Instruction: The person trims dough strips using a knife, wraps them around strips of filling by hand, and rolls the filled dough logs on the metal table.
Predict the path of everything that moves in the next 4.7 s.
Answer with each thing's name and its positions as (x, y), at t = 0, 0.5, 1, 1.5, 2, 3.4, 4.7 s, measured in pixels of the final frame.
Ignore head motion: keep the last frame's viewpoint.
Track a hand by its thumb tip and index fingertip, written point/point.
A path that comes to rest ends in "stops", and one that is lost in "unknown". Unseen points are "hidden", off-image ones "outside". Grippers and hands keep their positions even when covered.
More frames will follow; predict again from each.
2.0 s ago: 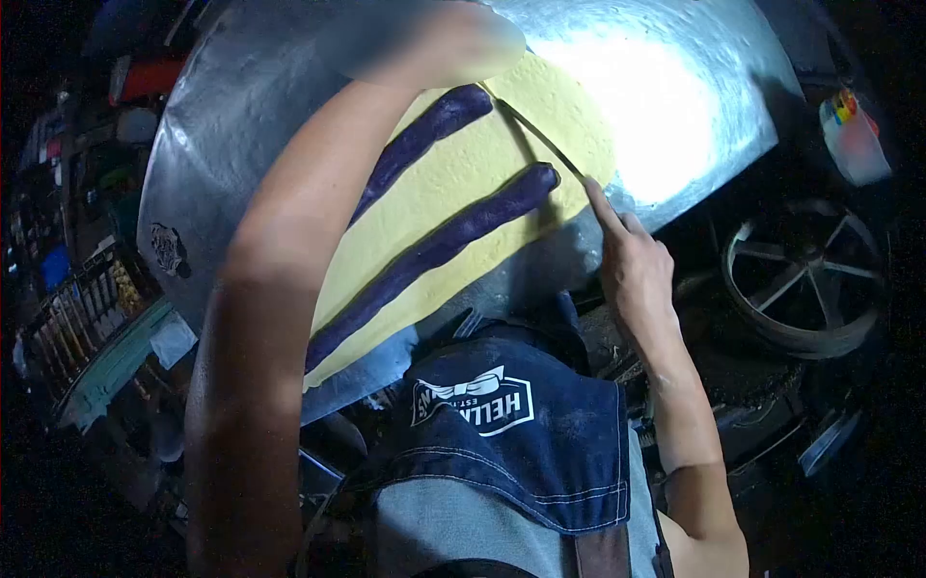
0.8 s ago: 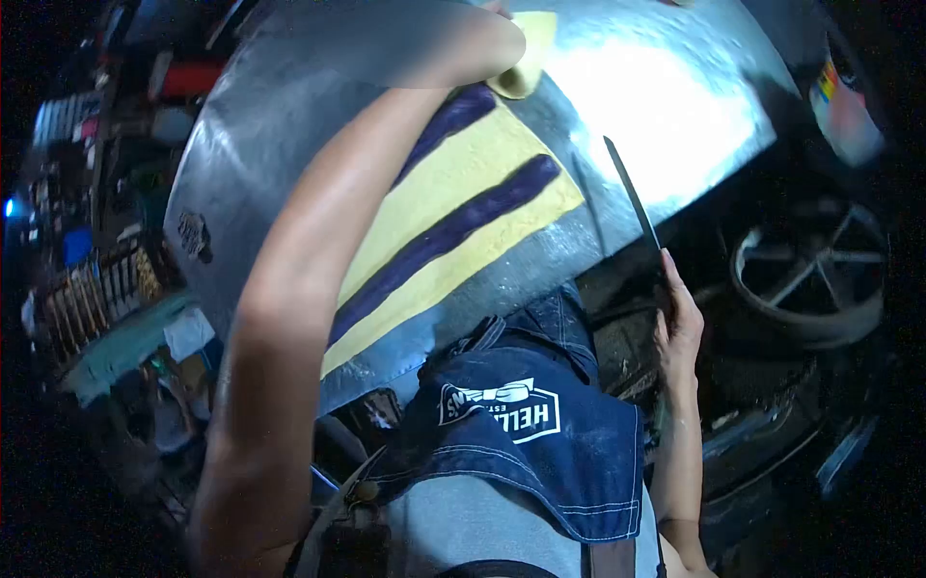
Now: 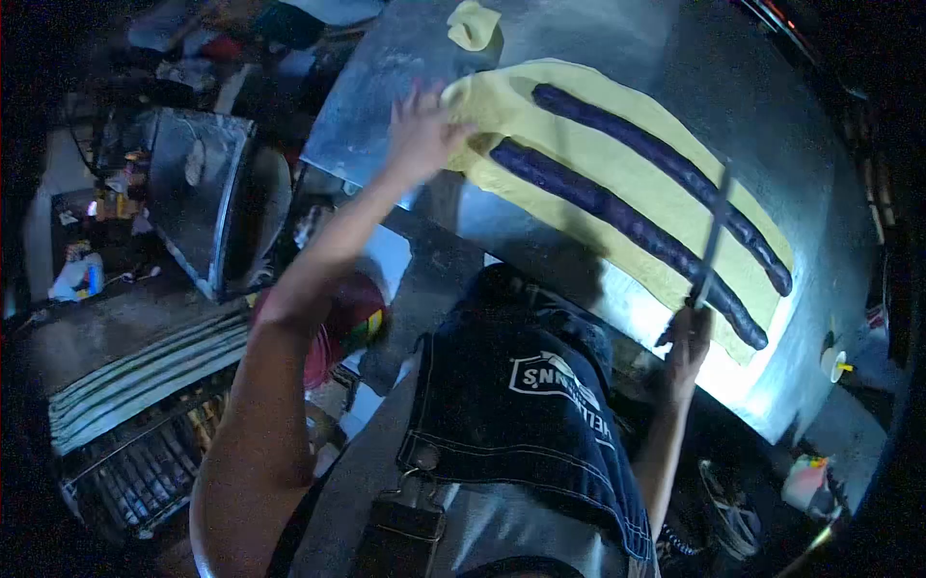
long black-handled knife: (713, 243) (621, 200) (560, 162) (516, 67) (483, 124) (539, 201) (567, 227)
rounded yellow dough offcut: (473, 25) (473, 25) (473, 25) (473, 25) (473, 25) (402, 127) hidden
rounded yellow dough offcut: (480, 110) (480, 110) (480, 110) (480, 110) (453, 134) (354, 164) hidden
left hand: (471, 129)/(456, 95) (511, 174)/(498, 133) (485, 124)/(490, 105) (521, 73)/(524, 60) (518, 65)/(515, 51) (399, 152)/(414, 108) (377, 221)/(373, 212)
right hand: (686, 314)/(684, 307) (604, 271)/(607, 273) (550, 216)/(556, 208) (500, 116)/(524, 81) (464, 194)/(487, 156) (533, 224)/(547, 193) (597, 272)/(590, 242)

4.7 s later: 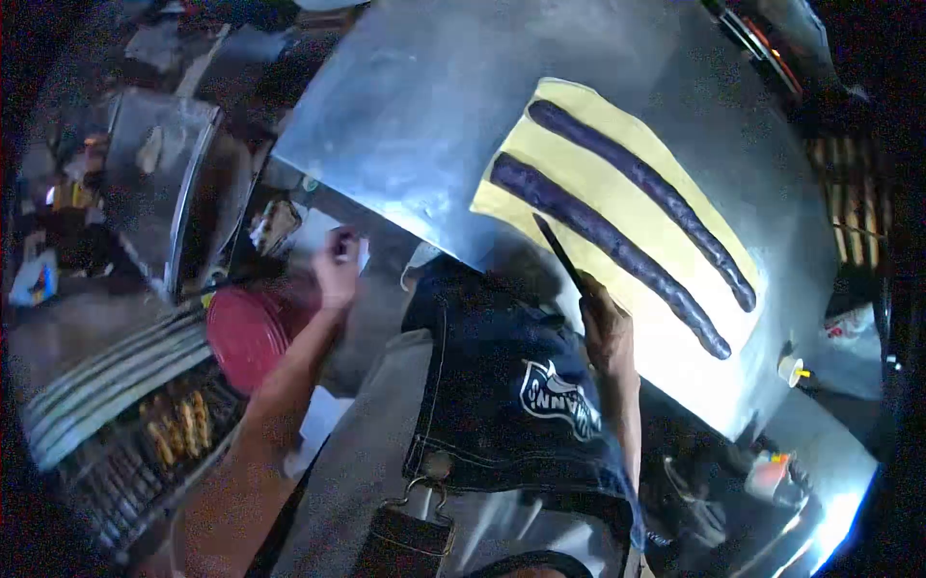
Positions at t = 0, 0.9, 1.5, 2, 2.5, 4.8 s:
long black-handled knife: (561, 257) (496, 196) (610, 278) (660, 323) (686, 348) (669, 237)
thin yellow dough trimming: hidden (511, 225) (603, 291) (633, 312) (639, 306) hidden
left hand: (356, 237)/(352, 226) (483, 207)/(469, 203) (595, 285)/(581, 263) (646, 327)/(643, 304) (665, 352)/(665, 344) (415, 276)/(413, 268)
right hand: (589, 302)/(584, 274) (552, 238)/(517, 206) (645, 308)/(627, 284) (692, 349)/(676, 331) (717, 374)/(712, 371) (683, 276)/(682, 250)

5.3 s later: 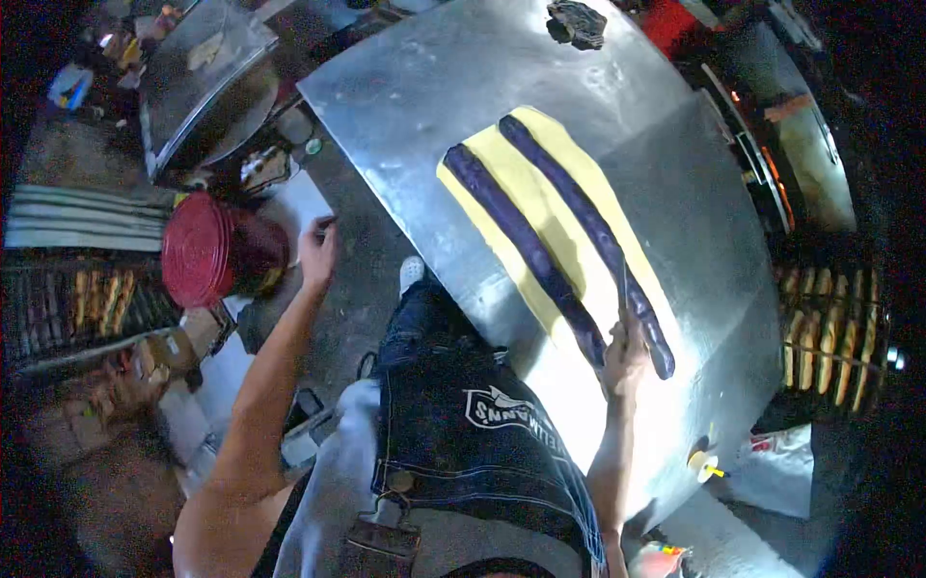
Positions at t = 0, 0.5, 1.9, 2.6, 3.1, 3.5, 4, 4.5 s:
long black-handled knife: (625, 296) (496, 138) (654, 385) (644, 235) (557, 107) (587, 142) (646, 218) (675, 308)
long thin yellow dough trimming: hidden hidden (584, 198) (584, 198) (556, 176) (558, 183) (555, 192) (565, 236)
left hand: (335, 224)/(334, 216) (475, 134)/(473, 122) (459, 187)/(441, 171) (490, 118)/(488, 112) (529, 106)/(538, 102) (544, 103)/(546, 96) (597, 174)/(600, 164) (644, 256)/(645, 245)
right hand: (618, 325)/(626, 305) (539, 191)/(522, 154) (660, 412)/(656, 392) (646, 290)/(641, 242) (573, 152)/(544, 118) (611, 200)/(590, 159) (648, 264)/(637, 226) (670, 341)/(671, 339)

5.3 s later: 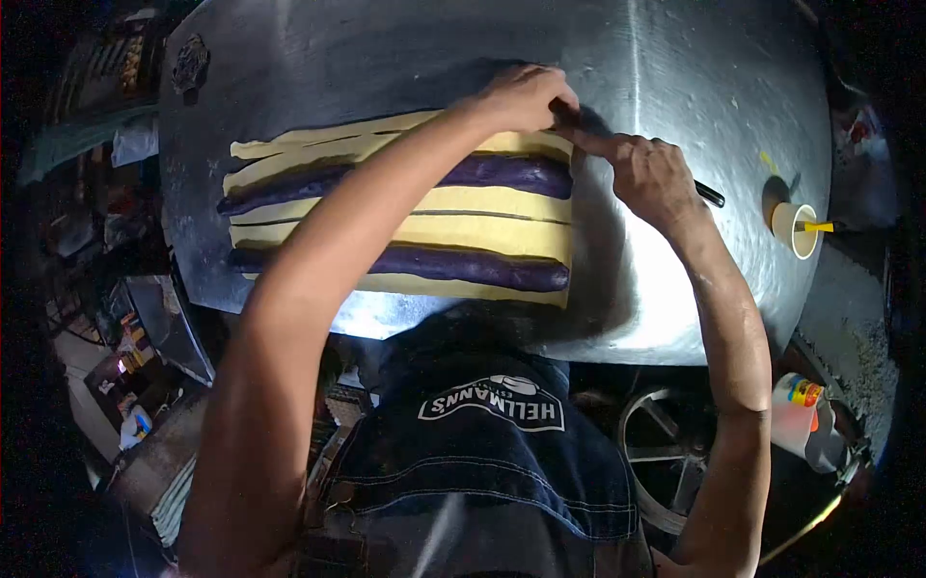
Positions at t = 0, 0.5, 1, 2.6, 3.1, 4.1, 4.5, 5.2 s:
long black-handled knife: (600, 140) (654, 143) (653, 167) stops
long thin yellow dough trimming: (398, 123) (458, 91) (298, 102) hidden hidden hidden hidden hidden
wide yellow dough strip: (417, 283) (417, 283) (417, 283) (417, 283) (417, 283) (375, 246) (375, 252) (419, 254)
left hand: (547, 118)/(567, 107) (425, 58)/(427, 52) (176, 168)/(172, 168) (283, 304)/(282, 301) (275, 327)/(276, 321) (237, 305)/(232, 297) (238, 310)/(235, 304) (242, 289)/(239, 277)
right hand: (619, 153)/(618, 157) (700, 187)/(678, 156) (541, 113)/(542, 101) (286, 322)/(290, 316) (276, 339)/(278, 335) (243, 307)/(244, 301) (249, 306)/(252, 303) (278, 306)/(278, 303)

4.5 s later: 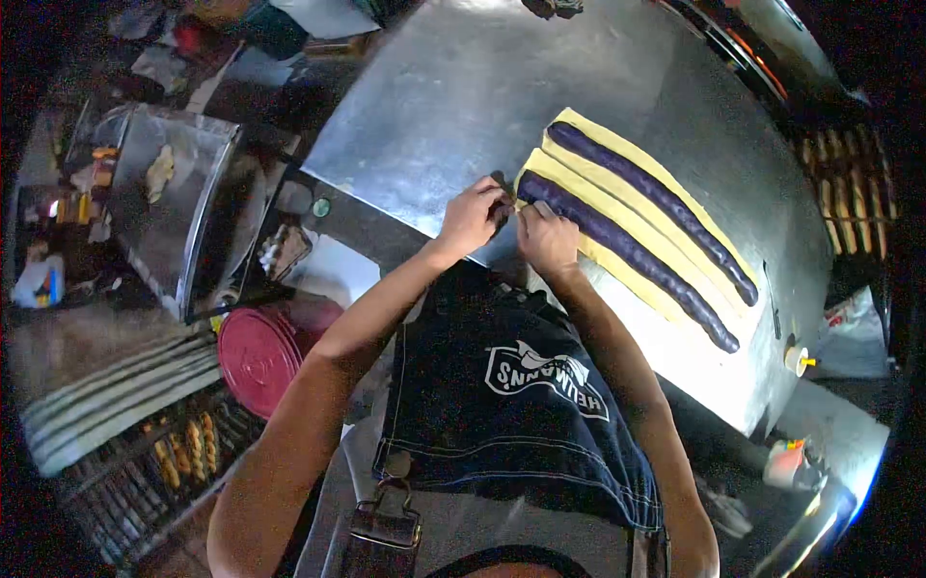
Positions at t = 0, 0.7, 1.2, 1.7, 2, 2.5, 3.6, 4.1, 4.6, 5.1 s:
wide yellow dough strip: (625, 272) (655, 293) (639, 289) (613, 277) (609, 261) (608, 256) (604, 253) (608, 257) (609, 261) (620, 265)
purple filling log: (634, 256) (634, 256) (634, 256) (677, 272) (694, 275) (697, 278) (712, 286) (716, 286) (730, 295) (752, 309)
left hand: (502, 209)/(503, 199) (570, 197)/(573, 184) (561, 230)/(585, 200) (579, 238)/(616, 211) (590, 262)/(629, 235) (616, 267)/(654, 248) (672, 301)/(694, 284) (691, 318)/(713, 300) (707, 333)/(725, 322) (721, 345)/(733, 327)
right hand: (521, 219)/(529, 218) (587, 249)/(598, 247) (596, 255)/(613, 256) (611, 281)/(623, 281) (633, 264)/(642, 267) (650, 280)/(658, 285) (691, 329)/(699, 324) (701, 343)/(710, 341) (712, 351)/(718, 354) (726, 364)/(734, 360)

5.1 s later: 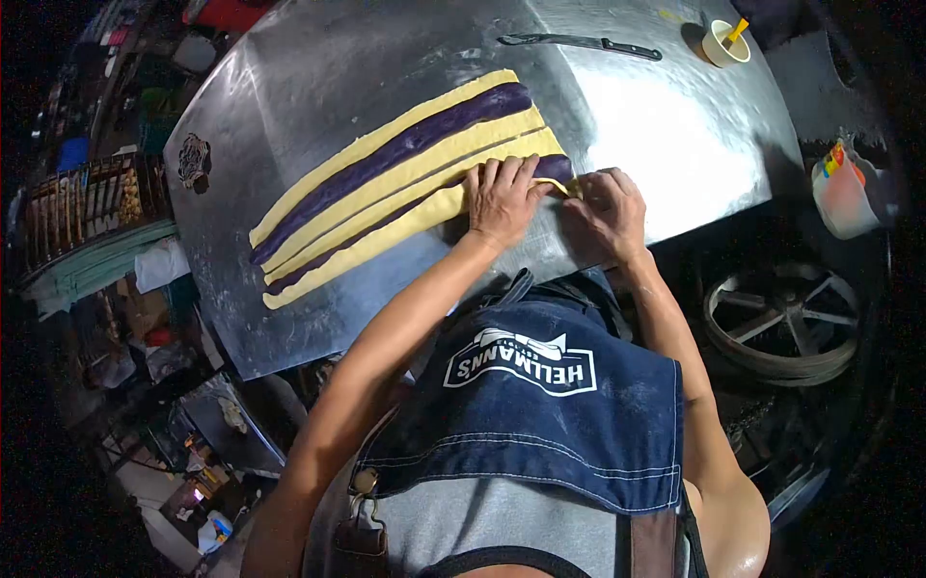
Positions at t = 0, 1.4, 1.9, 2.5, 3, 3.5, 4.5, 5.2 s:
wide yellow dough strip: (422, 214) (417, 213) (401, 229) (387, 239) (373, 244) (357, 246) (340, 251) (294, 274)
purple filling log: (417, 202) (412, 199) (393, 216) (378, 230) (362, 242) (351, 247) (327, 258) (292, 275)
left hand: (545, 187)/(536, 154) (534, 174)/(522, 156) (501, 182)/(484, 172) (453, 216)/(434, 194) (405, 232)/(392, 213) (369, 248)/(357, 232) (309, 291)/(289, 268) (289, 287)/(275, 270)
right hand: (572, 199)/(583, 181) (560, 176)/(541, 143) (526, 184)/(504, 160) (473, 195)/(459, 172) (422, 228)/(403, 205) (380, 245)/(368, 224) (329, 270)/(307, 251) (286, 299)/(270, 280)

